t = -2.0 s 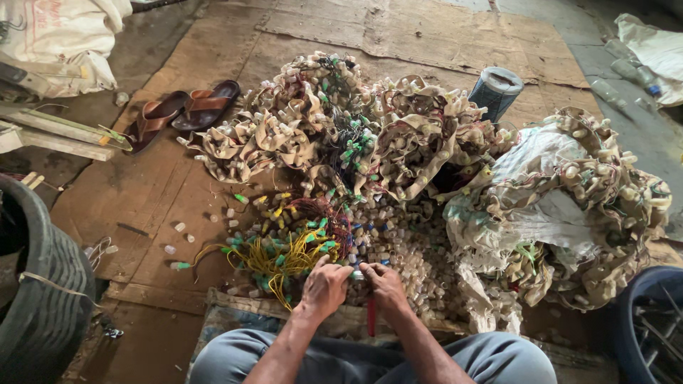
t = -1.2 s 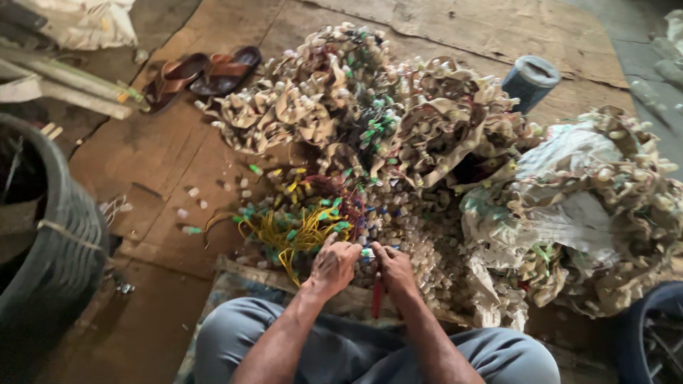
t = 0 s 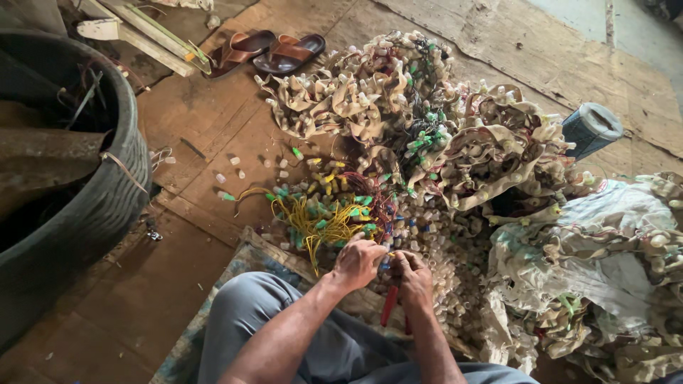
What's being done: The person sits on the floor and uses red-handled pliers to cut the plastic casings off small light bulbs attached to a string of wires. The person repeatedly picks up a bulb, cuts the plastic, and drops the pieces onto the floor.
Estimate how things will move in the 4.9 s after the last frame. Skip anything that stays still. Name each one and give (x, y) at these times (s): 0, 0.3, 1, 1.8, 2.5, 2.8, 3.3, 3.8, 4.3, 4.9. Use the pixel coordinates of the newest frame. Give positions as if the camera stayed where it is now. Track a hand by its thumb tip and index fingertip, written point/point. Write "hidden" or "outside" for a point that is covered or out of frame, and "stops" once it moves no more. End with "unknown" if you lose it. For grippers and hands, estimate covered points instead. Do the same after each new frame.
red-handled pliers: (397, 288) (398, 294) (407, 280) (388, 271) (391, 267) (410, 267) (404, 270) (397, 269) stops
yellow wire string with green bulbs: (323, 222) (322, 223) (319, 222) (320, 219) (321, 217) (317, 220) (326, 222) (331, 223) (325, 220) (328, 201)
left hand: (382, 255)/(385, 253) (379, 245)/(377, 244) (371, 230)/(370, 226) (371, 227)/(370, 222) (372, 226)/(372, 223) (371, 222)/(370, 212) (342, 264)/(343, 266) (343, 222)/(340, 220) (339, 221)/(353, 201) (314, 170)/(311, 159)
right hand: (400, 254)/(394, 252) (406, 291)/(409, 295) (406, 283)/(404, 293) (389, 304)/(384, 287) (383, 277)/(383, 284) (402, 273)/(402, 284) (397, 278)/(392, 285) (392, 275)/(394, 291) (391, 279)/(395, 292) (388, 281)/(390, 301)

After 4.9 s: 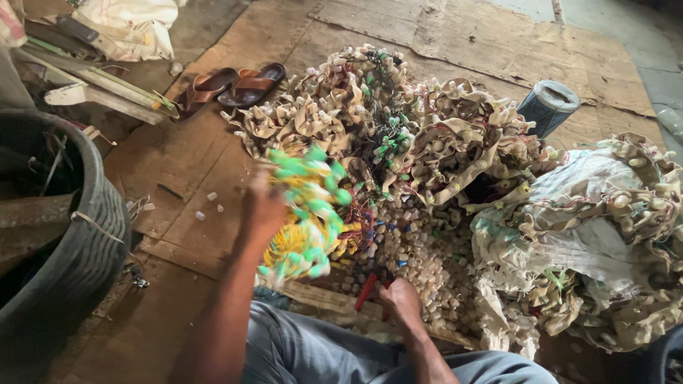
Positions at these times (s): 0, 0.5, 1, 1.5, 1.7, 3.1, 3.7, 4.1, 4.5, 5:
yellow wire string with green bulbs: (302, 217) (331, 260) (319, 257) (308, 258) stops
left hand: (282, 189)/(278, 179) (340, 236)/(342, 236) (336, 239)/(339, 216) (352, 255)/(356, 254) (353, 245)/(352, 244) (361, 258)/(362, 257) (363, 259)/(360, 257) (364, 259)/(362, 254) (367, 258)/(372, 252) (345, 230)/(346, 232)
right hand: (377, 286)/(383, 305) (355, 281)/(355, 265) (381, 254)/(373, 262) (394, 252)/(390, 243) (380, 258)/(385, 245) (379, 259)/(375, 254) (400, 250)/(401, 240) (378, 256)/(373, 256) (382, 256)/(376, 253) (384, 297)/(391, 295)

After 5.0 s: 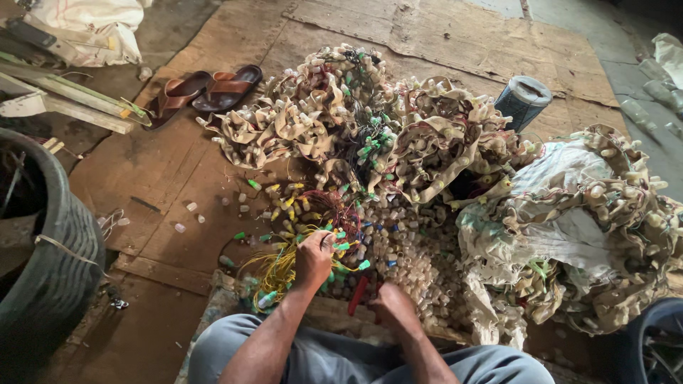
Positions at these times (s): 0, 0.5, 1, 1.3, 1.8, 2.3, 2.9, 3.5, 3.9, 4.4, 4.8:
red-handled pliers: (369, 281) (391, 262) (358, 280) (359, 279) (357, 274) (383, 266) (375, 280) (402, 297) stops
left hand: (331, 235)/(332, 236) (332, 233)/(331, 232) (334, 235)/(334, 234) (338, 238)/(336, 234) (338, 237)/(337, 233) (313, 222)/(316, 211) (309, 243)/(310, 240) (362, 265)/(356, 243) (355, 267)/(357, 263) (361, 267)/(353, 269) (355, 268)/(351, 268)
right hand: (373, 298)/(379, 296) (385, 288)/(384, 277) (357, 309)/(356, 298) (361, 306)/(356, 295) (347, 289)/(353, 301) (377, 269)/(373, 276) (369, 292)/(370, 291) (358, 267)/(358, 258) (373, 256)/(368, 270) (374, 254)/(367, 271) (370, 266)/(367, 256)

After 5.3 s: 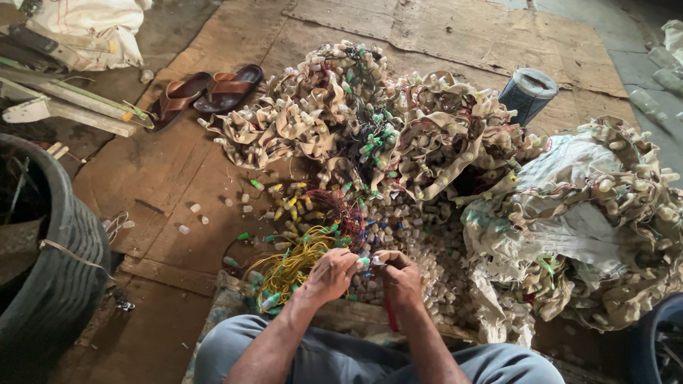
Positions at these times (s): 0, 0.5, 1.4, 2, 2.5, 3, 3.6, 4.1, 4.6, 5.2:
red-handled pliers: (392, 301) (392, 301) (392, 301) (383, 283) (354, 290) (360, 287) (389, 278) (381, 284) (383, 289) (383, 289)
left hand: (361, 263)/(354, 264) (348, 260)/(359, 243) (357, 260)/(358, 257) (345, 243)/(343, 243) (338, 243)/(338, 244) (340, 247)/(337, 248) (334, 229)/(333, 228) (335, 243)/(335, 242) (351, 258)/(351, 255) (356, 257)/(355, 252)
right hand: (378, 262)/(377, 255) (372, 260)/(368, 253) (381, 256)/(381, 251) (383, 290)/(388, 289) (369, 317)/(364, 298) (366, 305)/(369, 295) (378, 270)/(383, 282) (377, 288)/(376, 291) (374, 257)/(361, 258) (373, 254)/(370, 247)

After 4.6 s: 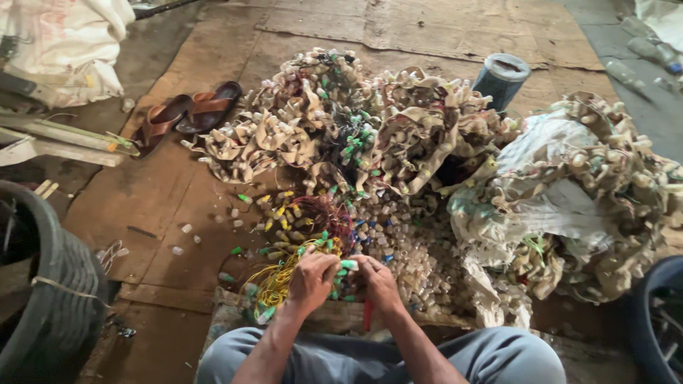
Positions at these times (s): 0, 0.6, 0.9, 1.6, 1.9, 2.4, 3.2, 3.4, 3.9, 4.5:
red-handled pliers: (369, 301) (369, 301) (369, 301) (369, 301) (369, 301) (369, 301) (378, 285) (379, 279) (356, 280) (355, 279)
left hand: (338, 264)/(338, 261) (344, 263)/(342, 258) (348, 255)/(347, 251) (351, 255)/(349, 254) (348, 256)/(351, 248) (339, 253)/(334, 231) (334, 242)/(334, 238) (331, 240)/(331, 237) (326, 237)/(330, 238) (327, 243)/(332, 247)
right hand: (361, 260)/(349, 263) (360, 258)/(357, 251) (365, 256)/(361, 245) (382, 237)/(376, 229) (360, 253)/(356, 249) (362, 246)/(359, 245) (391, 294)/(396, 300) (385, 288)/(381, 290) (366, 311)/(358, 298) (369, 313)/(361, 297)

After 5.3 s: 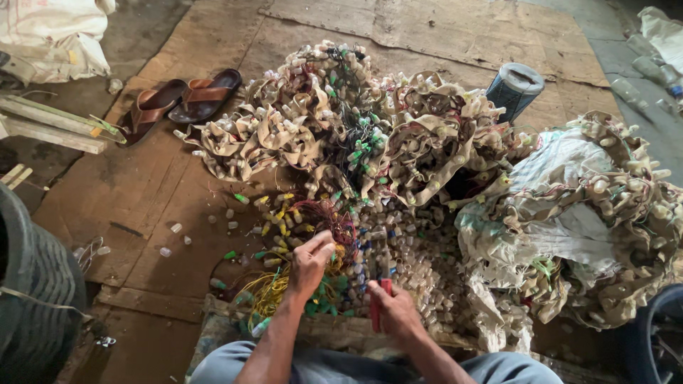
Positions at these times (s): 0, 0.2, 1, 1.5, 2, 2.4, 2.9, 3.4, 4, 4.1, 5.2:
red-handled pliers: (381, 279) (386, 273) (384, 284) (383, 305) (383, 305) (383, 305) (383, 305) (383, 305) (383, 305) (383, 305) (383, 293)
yellow wire string with green bulbs: (288, 291) (296, 287) (295, 264) (320, 277) (325, 301) (309, 303) (309, 302) (309, 301) (308, 302) (308, 302) (313, 305)
left hand: (330, 246)/(333, 239) (318, 237)/(316, 222) (280, 241)/(278, 233) (314, 258)/(311, 247) (320, 271)/(325, 277) (357, 286)/(362, 270) (356, 274)/(352, 277) (358, 274)/(354, 276) (354, 280)/(361, 265) (356, 280)/(360, 268) (341, 259)/(340, 254)
right hand: (373, 283)/(370, 297) (382, 283)/(379, 289) (376, 293)/(373, 296) (374, 269)/(357, 264) (374, 267)/(370, 259) (370, 264)/(370, 281) (377, 270)/(374, 257) (378, 272)/(372, 262) (366, 273)/(362, 266) (364, 275)/(361, 266) (400, 284)/(405, 282)

